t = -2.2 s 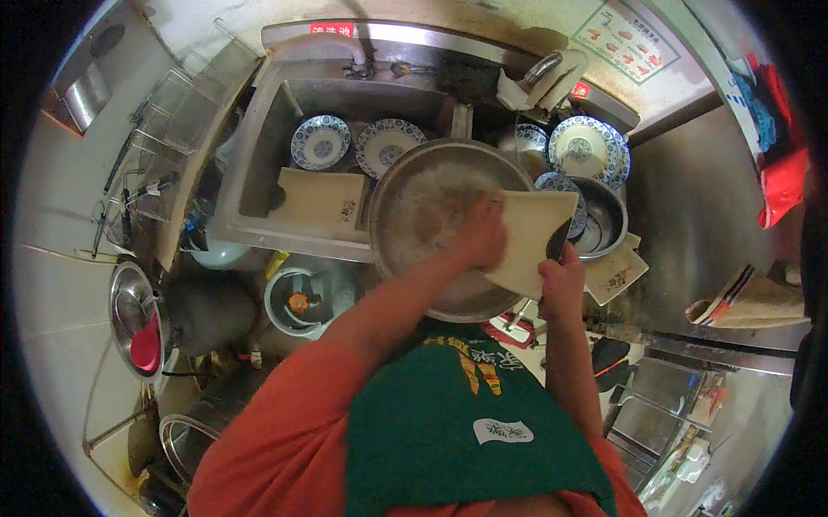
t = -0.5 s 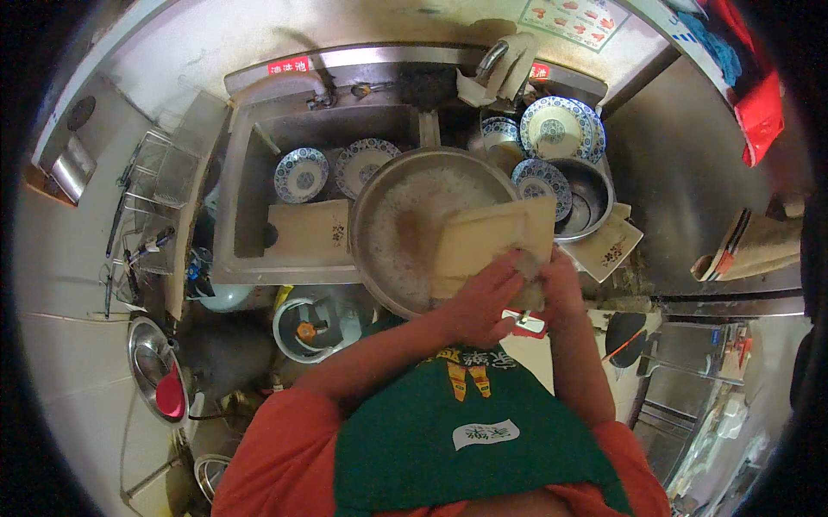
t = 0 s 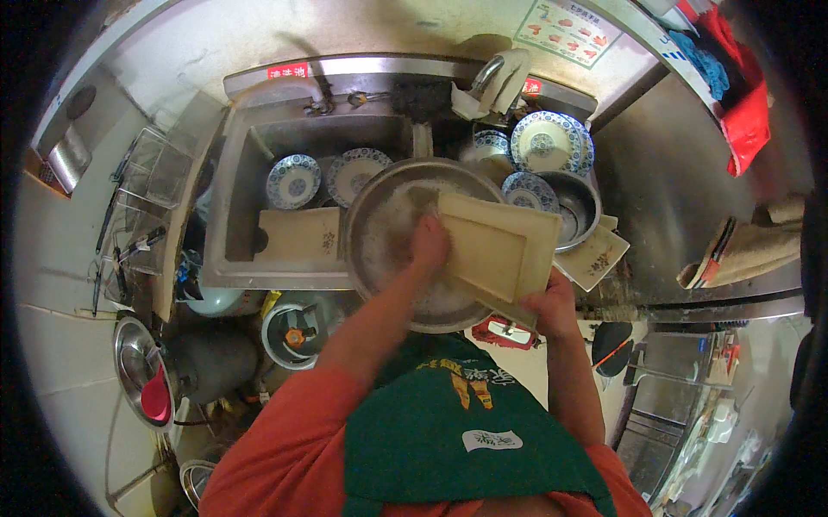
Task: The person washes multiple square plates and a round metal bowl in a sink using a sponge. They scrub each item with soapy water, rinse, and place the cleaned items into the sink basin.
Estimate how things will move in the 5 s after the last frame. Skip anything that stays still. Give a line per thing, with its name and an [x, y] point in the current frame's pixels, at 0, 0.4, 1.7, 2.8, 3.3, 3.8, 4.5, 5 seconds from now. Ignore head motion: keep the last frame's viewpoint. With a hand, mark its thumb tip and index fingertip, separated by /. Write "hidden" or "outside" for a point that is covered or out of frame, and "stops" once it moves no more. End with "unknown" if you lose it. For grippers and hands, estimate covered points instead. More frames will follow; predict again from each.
cream rectangular plate: [495, 253] [504, 249] [495, 255] [353, 220] [286, 245] [298, 236] stops
brown scrubbing sponge: [427, 220] [460, 248] [438, 244] [450, 265] [450, 265] [450, 265] [417, 239] [453, 248]
left hand: [444, 227]/[445, 228] [468, 273]/[463, 255] [430, 214]/[424, 221] [329, 228]/[336, 217] [283, 235]/[281, 241] [312, 236]/[299, 227] [347, 254]/[343, 253] [338, 265]/[331, 261]
right hand: [526, 302]/[521, 265] [529, 283]/[531, 250] [532, 273]/[535, 247] [497, 251]/[497, 223] [481, 293]/[486, 257] [481, 294]/[487, 268] [424, 252]/[422, 239] [539, 220]/[543, 224]

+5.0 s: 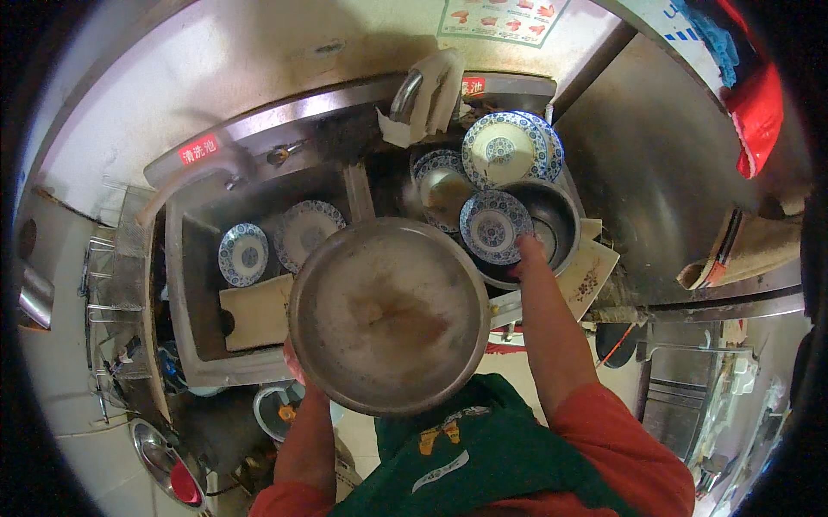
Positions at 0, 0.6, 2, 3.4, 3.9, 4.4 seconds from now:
brown scrubbing sponge: [405, 319] [405, 319] [371, 324] [394, 321] [419, 334] [402, 319]
blue-and-white patterned bowl: [495, 227] [503, 204] [418, 309] [409, 299] stops
left hand: [306, 339]/[300, 334] [312, 335]/[312, 338] [372, 320]/[368, 309] [416, 350]/[421, 315] [416, 345]/[414, 302] [409, 352]/[412, 317]
right hand: [513, 238]/[518, 238] [508, 239]/[508, 235] [447, 316]/[462, 274] [434, 282]/[410, 288] [440, 282]/[424, 280] [426, 282]/[427, 276]

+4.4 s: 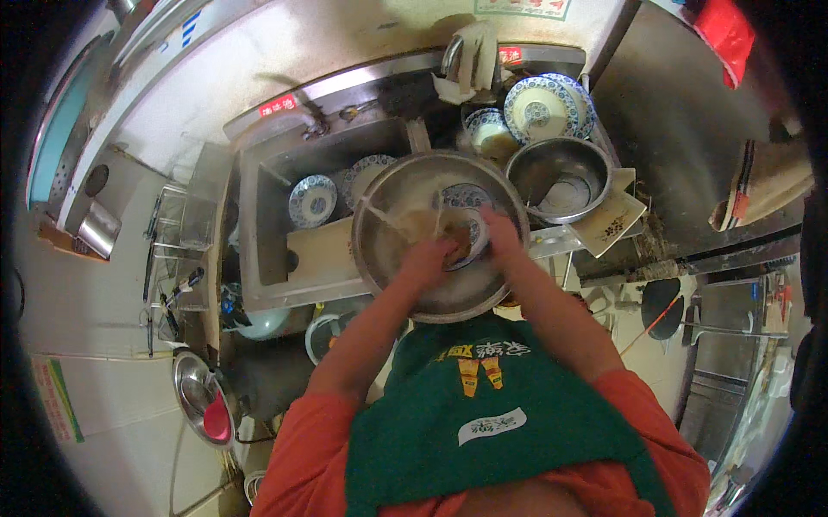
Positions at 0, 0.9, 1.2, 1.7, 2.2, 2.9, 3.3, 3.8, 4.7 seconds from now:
brown scrubbing sponge: [454, 242] [466, 242] [460, 244] [394, 209] [469, 217] [448, 259] stops
blue-and-white patterned bowl: [458, 225] [459, 220] [451, 213] [456, 234] [450, 230] [474, 200] [316, 181] [306, 201] [307, 197]
left hand: [459, 278]/[464, 245] [461, 268]/[468, 238] [466, 258]/[465, 230] [407, 215]/[404, 196] [474, 227]/[473, 203] [400, 252]/[387, 233] [367, 282]/[366, 278] [356, 267]/[354, 266] [345, 282]/[344, 275]
right hand: [477, 212]/[478, 213] [484, 211]/[478, 219] [468, 215]/[470, 210] [488, 233]/[473, 223] [468, 263]/[463, 246] [497, 216]/[502, 196] [358, 193]/[349, 179] [326, 218]/[323, 218] [492, 138]/[491, 139]

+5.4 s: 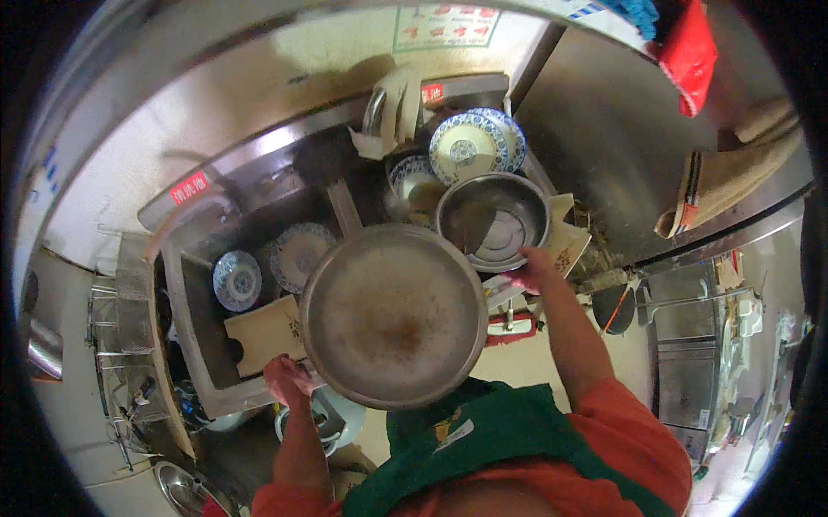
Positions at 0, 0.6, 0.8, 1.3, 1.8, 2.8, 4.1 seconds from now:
brown scrubbing sponge: [405, 339] [405, 339] [405, 339] [405, 339] [405, 339] [402, 322] [389, 305]
round steel bowl: [493, 222] [515, 194] [491, 191] [504, 187] [494, 157] [416, 258] [424, 255]
left hand: [278, 360]/[284, 362] [292, 357]/[293, 362] [294, 356]/[296, 359] [295, 353]/[293, 352] [354, 345]/[346, 338] [426, 351]/[417, 317] [417, 332]/[416, 298]
right hand: [520, 248]/[508, 254] [525, 235]/[508, 234] [515, 242]/[494, 240] [517, 230]/[509, 232] [537, 213]/[562, 180] [460, 312]/[459, 292] [474, 301]/[473, 281]

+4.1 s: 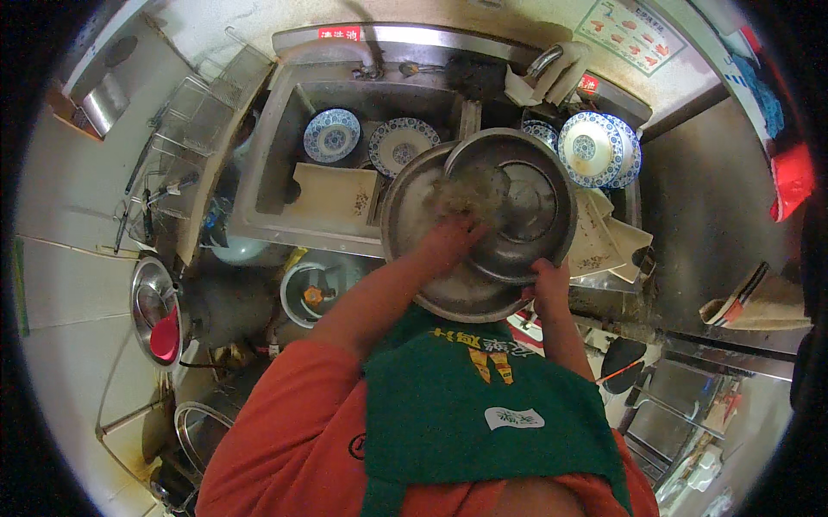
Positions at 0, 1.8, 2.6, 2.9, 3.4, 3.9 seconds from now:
brown scrubbing sponge: [466, 220] [484, 280] [487, 281] [479, 279] [483, 286] [402, 185]
round steel bowl: [510, 206] [513, 223] [516, 219] [517, 224] [508, 226] [495, 185]
left hand: [470, 261]/[488, 232] [482, 291]/[495, 280] [483, 290]/[491, 277] [480, 289]/[488, 274] [480, 290]/[485, 280] [423, 184]/[427, 176]
right hand: [535, 262]/[542, 247] [534, 269]/[544, 259] [546, 269]/[552, 256] [551, 266]/[554, 255] [578, 236]/[565, 232] [563, 230]/[540, 213]

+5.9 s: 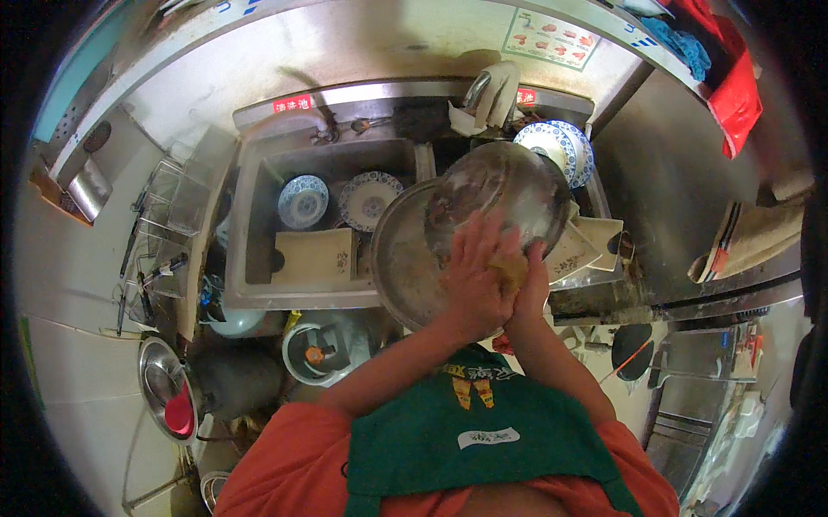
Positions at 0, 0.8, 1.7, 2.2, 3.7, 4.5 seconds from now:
brown scrubbing sponge: [508, 271] [423, 203] [418, 248] [418, 248] [449, 254] [527, 261]
round steel bowl: [498, 211] [485, 241] [303, 192] [363, 209] [369, 198] [369, 198]
cream rectangular plate with sauce stains: [569, 249] [569, 249] [569, 249] [569, 249] [579, 264] [512, 268]
left hand: [507, 267]/[499, 222] [431, 201]/[426, 194] [286, 239]/[280, 234] [346, 235]/[336, 240] [432, 262]/[435, 237] [506, 268]/[509, 255]
right hand: [544, 239]/[519, 227] [534, 274]/[535, 288] [456, 290]/[449, 266] [488, 316]/[487, 310] [611, 314]/[604, 301] [525, 299]/[521, 283]

